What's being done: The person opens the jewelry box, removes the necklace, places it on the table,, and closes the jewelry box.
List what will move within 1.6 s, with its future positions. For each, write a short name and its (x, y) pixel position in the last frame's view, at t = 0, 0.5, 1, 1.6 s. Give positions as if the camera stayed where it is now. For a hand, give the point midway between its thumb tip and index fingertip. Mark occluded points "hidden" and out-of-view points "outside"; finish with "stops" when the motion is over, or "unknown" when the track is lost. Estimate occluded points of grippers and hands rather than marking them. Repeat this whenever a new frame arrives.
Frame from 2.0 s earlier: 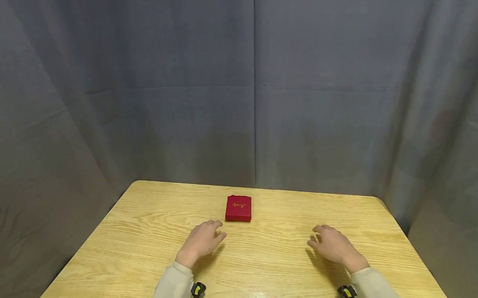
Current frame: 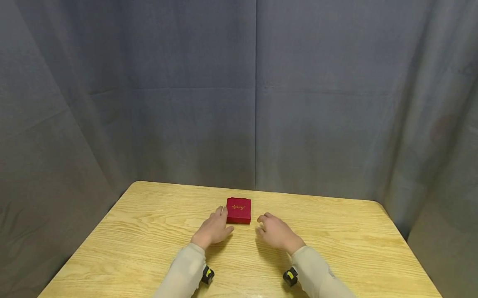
right hand: (258, 220) (248, 214) stops

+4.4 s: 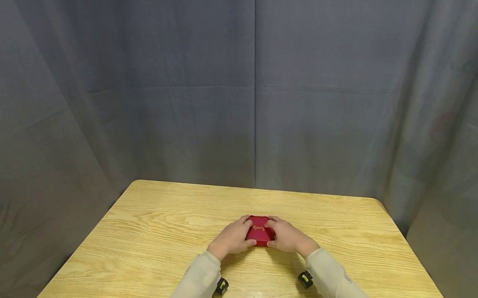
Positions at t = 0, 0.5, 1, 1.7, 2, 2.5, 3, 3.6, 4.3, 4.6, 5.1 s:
red jewelry box lid with gold lettering: (260, 229) (265, 232) (270, 238) (271, 241) (272, 241) (272, 241) (272, 243) (271, 243) (273, 240) (273, 239) (274, 235)
left hand: (255, 228) (260, 231) (264, 237) (264, 242) (266, 238) (265, 237) (264, 237) (263, 237) (264, 233) stops
right hand: (265, 230) (270, 233) (274, 239) (276, 239) (275, 238) (276, 238) (277, 239) (276, 241) (276, 236) stops

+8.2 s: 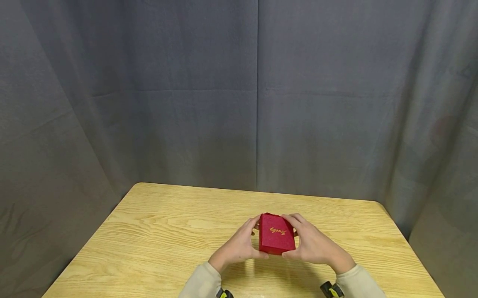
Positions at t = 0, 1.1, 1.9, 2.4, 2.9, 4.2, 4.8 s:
red jewelry box lid with gold lettering: (277, 232) (278, 233) (281, 236) (285, 236) (291, 237) (313, 243) (324, 250)
red jewelry box base: (274, 252) (272, 250) (268, 248) (267, 243) (268, 242) (261, 243) (256, 246)
left hand: (267, 230) (265, 231) (266, 232) (266, 233) (263, 233) (255, 235) (249, 237)
right hand: (279, 230) (280, 231) (281, 232) (286, 234) (292, 234) (314, 240) (322, 247)

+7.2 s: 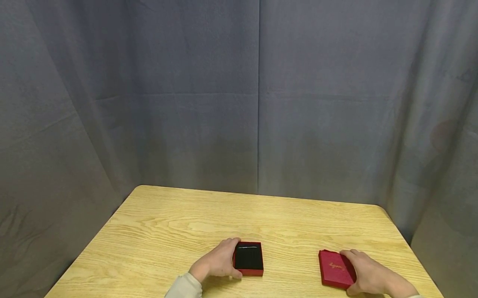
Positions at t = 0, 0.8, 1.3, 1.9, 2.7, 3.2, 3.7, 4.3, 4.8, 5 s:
right hand: (337, 266) (338, 266) (327, 254) (306, 247) (279, 247) (266, 246) (258, 246) (256, 247) stops

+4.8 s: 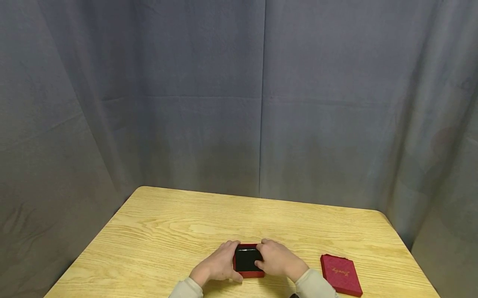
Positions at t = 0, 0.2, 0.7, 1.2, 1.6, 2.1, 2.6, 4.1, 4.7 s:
right hand: (256, 252) (256, 253) (255, 252) (254, 249) (256, 248) (259, 246) (258, 245) (256, 243) (257, 239)

